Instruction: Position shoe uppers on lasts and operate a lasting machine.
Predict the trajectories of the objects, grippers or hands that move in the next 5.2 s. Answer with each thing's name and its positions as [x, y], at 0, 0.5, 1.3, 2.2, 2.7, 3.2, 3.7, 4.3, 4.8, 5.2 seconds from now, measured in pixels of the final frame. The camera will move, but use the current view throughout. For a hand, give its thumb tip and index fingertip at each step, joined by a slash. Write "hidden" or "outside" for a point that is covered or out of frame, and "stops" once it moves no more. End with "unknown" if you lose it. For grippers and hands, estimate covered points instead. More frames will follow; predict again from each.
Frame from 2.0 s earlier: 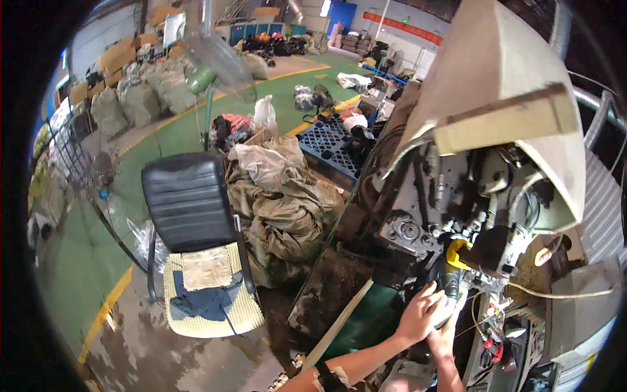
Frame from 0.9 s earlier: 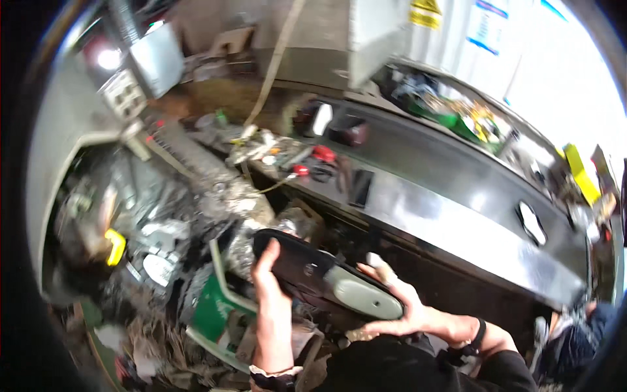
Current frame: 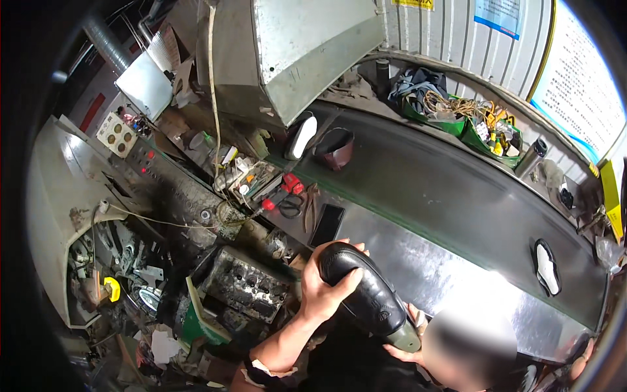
black shoe on green last: [367, 296] [470, 232] [504, 245] stops
brown leather loafer upper: [334, 149] [334, 149] [386, 214] [443, 243] [398, 271] [393, 263] [395, 287] [341, 288] [209, 325] [184, 306]
green shoe last: [303, 137] [303, 137] hidden [385, 220] [391, 254] [395, 284] [402, 309] [342, 333] [208, 361] [184, 338]
left hand: [356, 268]/[349, 243] [371, 224]/[369, 214] [342, 158]/[339, 144] [385, 267]/[397, 265] [390, 232]/[399, 242] [391, 223]/[384, 224] [399, 252]/[386, 246] [312, 252]/[303, 250] [149, 316]/[159, 315] [161, 332]/[166, 325]
right hand: [384, 346]/[417, 312] [497, 234]/[492, 233] [413, 221]/[417, 220] [465, 273]/[454, 270] [415, 313]/[424, 299] [382, 299]/[413, 279] [390, 325]/[410, 300] [343, 288]/[349, 269] [200, 321]/[200, 321] [176, 307]/[175, 298]

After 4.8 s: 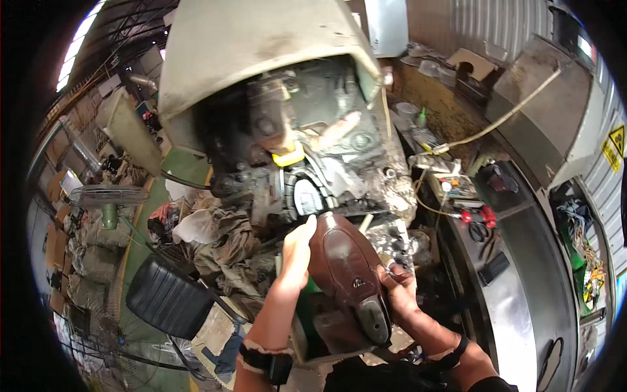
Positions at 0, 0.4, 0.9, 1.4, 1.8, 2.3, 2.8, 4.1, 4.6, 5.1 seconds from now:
brown leather loafer upper: [346, 271] [320, 231] [326, 228] [327, 231] [327, 232] [327, 236] [329, 231] [328, 220] [323, 208] hidden
green shoe last: [372, 318] [336, 272] [334, 261] [334, 265] [332, 266] [332, 267] [341, 271] [335, 257] [331, 229] hidden
left hand: [313, 219]/[325, 227] [293, 241]/[304, 237] [297, 232]/[309, 227] [299, 236]/[305, 233] [303, 237]/[309, 237] [300, 232]/[312, 227] [263, 281]/[268, 281] [298, 227]/[320, 220] [349, 237]/[300, 219] [345, 232]/[310, 213]
right hand: [379, 270]/[375, 269] [343, 233]/[344, 223] [341, 222]/[343, 213] [340, 224]/[345, 215] [339, 219]/[349, 211] [339, 218]/[339, 215] [384, 244]/[385, 240] [346, 224]/[330, 226] [369, 264]/[369, 257] [363, 253]/[361, 242]

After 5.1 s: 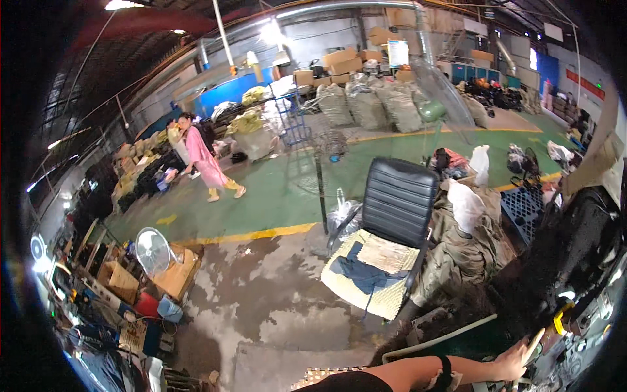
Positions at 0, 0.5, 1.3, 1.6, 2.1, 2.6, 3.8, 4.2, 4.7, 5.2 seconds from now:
brown leather loafer upper: hidden hidden hidden [536, 337] [535, 343] [536, 346] outside outside hidden hidden
green shoe last: hidden hidden hidden [525, 350] [527, 350] [526, 353] hidden outside hidden hidden
left hand: [521, 365]/[536, 329] [526, 363]/[542, 328] [520, 364]/[534, 326] [525, 362]/[536, 325] [526, 358]/[544, 329] [525, 362]/[544, 331] [513, 385]/[534, 369] outside unknown
right hand: [506, 388]/[513, 382] [506, 387]/[515, 381] [501, 390]/[511, 381] [499, 388]/[503, 388] [501, 389]/[509, 385] [506, 390]/[516, 384] outside outside unknown

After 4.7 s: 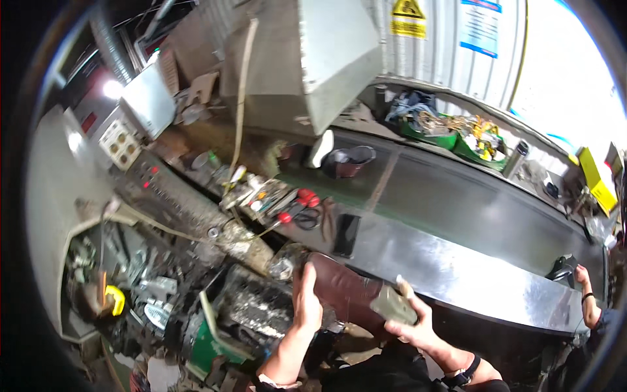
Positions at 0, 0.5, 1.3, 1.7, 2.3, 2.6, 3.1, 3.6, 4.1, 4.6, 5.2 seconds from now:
brown leather loafer upper: [348, 292] [509, 235] [533, 237] stops
green shoe last: [394, 307] [508, 240] [532, 236] stops
brown leather loafer upper: [348, 162] [348, 162] [390, 207] [428, 253] [451, 255] [467, 245] [479, 212] [467, 209] [416, 259] [413, 251] [416, 287]
green shoe last: [320, 149] [320, 149] hidden hidden hidden [423, 242] [420, 220] [420, 220] [420, 220] [427, 265] [437, 300]
left hand: [308, 270]/[314, 263] [344, 276]/[340, 263] [381, 180]/[383, 180] [320, 175]/[309, 165] [391, 224]/[399, 216] [421, 284]/[434, 277] [465, 233]/[465, 236] [458, 254]/[463, 240] [402, 224]/[410, 232] [404, 221]/[397, 226] [416, 255]/[404, 252]
right hand: [389, 324]/[399, 284] [529, 241]/[533, 243] [428, 234]/[436, 240] [446, 257]/[446, 272] [464, 265]/[461, 264] [479, 265]/[474, 261] [502, 277]/[497, 259] [496, 268]/[482, 260] [429, 303]/[432, 290] [411, 289]/[437, 266] [419, 323]/[438, 298]

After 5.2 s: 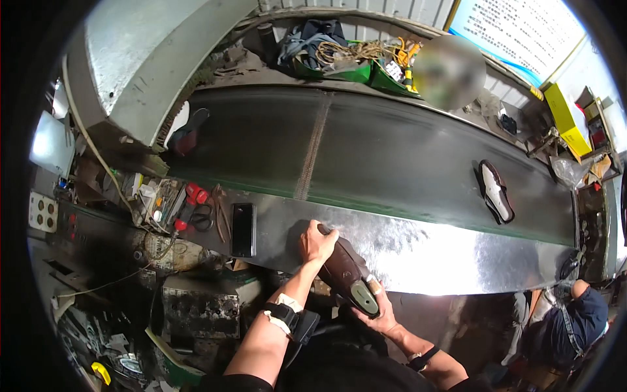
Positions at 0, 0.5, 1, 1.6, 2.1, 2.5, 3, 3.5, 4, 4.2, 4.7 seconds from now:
brown leather loafer upper: [343, 269] [268, 315] outside [136, 383] [137, 379] [140, 375] [141, 377] [138, 376] stops
green shoe last: [363, 297] [304, 349] outside outside outside [164, 389] [164, 387] [168, 382] [168, 382] [166, 379] [163, 378]
left hand: [335, 231]/[321, 227] [253, 264]/[241, 261] [136, 384]/[139, 379] [153, 384]/[154, 374] [156, 381]/[154, 371] [161, 376]/[159, 369] [156, 377]/[154, 367] outside outside/[246, 391] outside [151, 380]/[153, 368]
right hand: [354, 312]/[371, 281] [296, 291]/[301, 276] [169, 379]/[169, 373] [144, 363]/[144, 345] [146, 360]/[146, 348] [145, 358]/[144, 344] [142, 355]/[147, 337] [154, 342]/[158, 335] [154, 353]/[156, 335] [145, 352]/[152, 354] [147, 352]/[151, 356]

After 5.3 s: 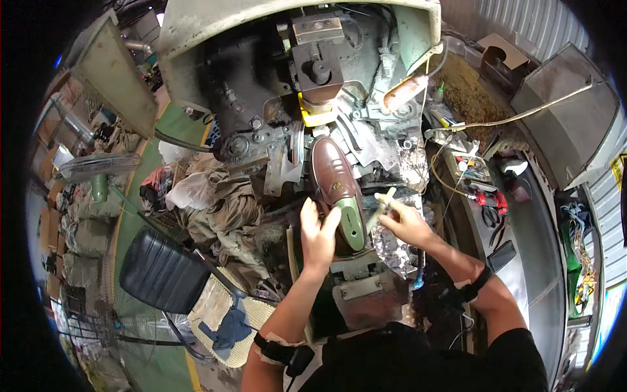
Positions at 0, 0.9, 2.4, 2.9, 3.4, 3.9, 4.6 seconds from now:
brown leather loafer upper: [333, 176] [332, 185] [335, 187] [343, 192] [343, 192] [334, 187] [425, 290]
green shoe last: [349, 221] [340, 209] [340, 207] [349, 225] [349, 225] [346, 217] [428, 340]
small pale strip: hidden hidden hidden [318, 202] [315, 204] [286, 242] hidden
left hand: [334, 208]/[312, 196] [357, 214]/[313, 192] [350, 197]/[322, 188] [332, 194]/[327, 193] [326, 195]/[325, 203] [285, 253]/[294, 256] [434, 281]/[430, 249]
right hand: [381, 218]/[380, 197] [388, 225]/[388, 214] [392, 223]/[391, 214] [395, 222]/[393, 212] [397, 221]/[399, 211] [334, 233]/[366, 174] [407, 335]/[455, 295]

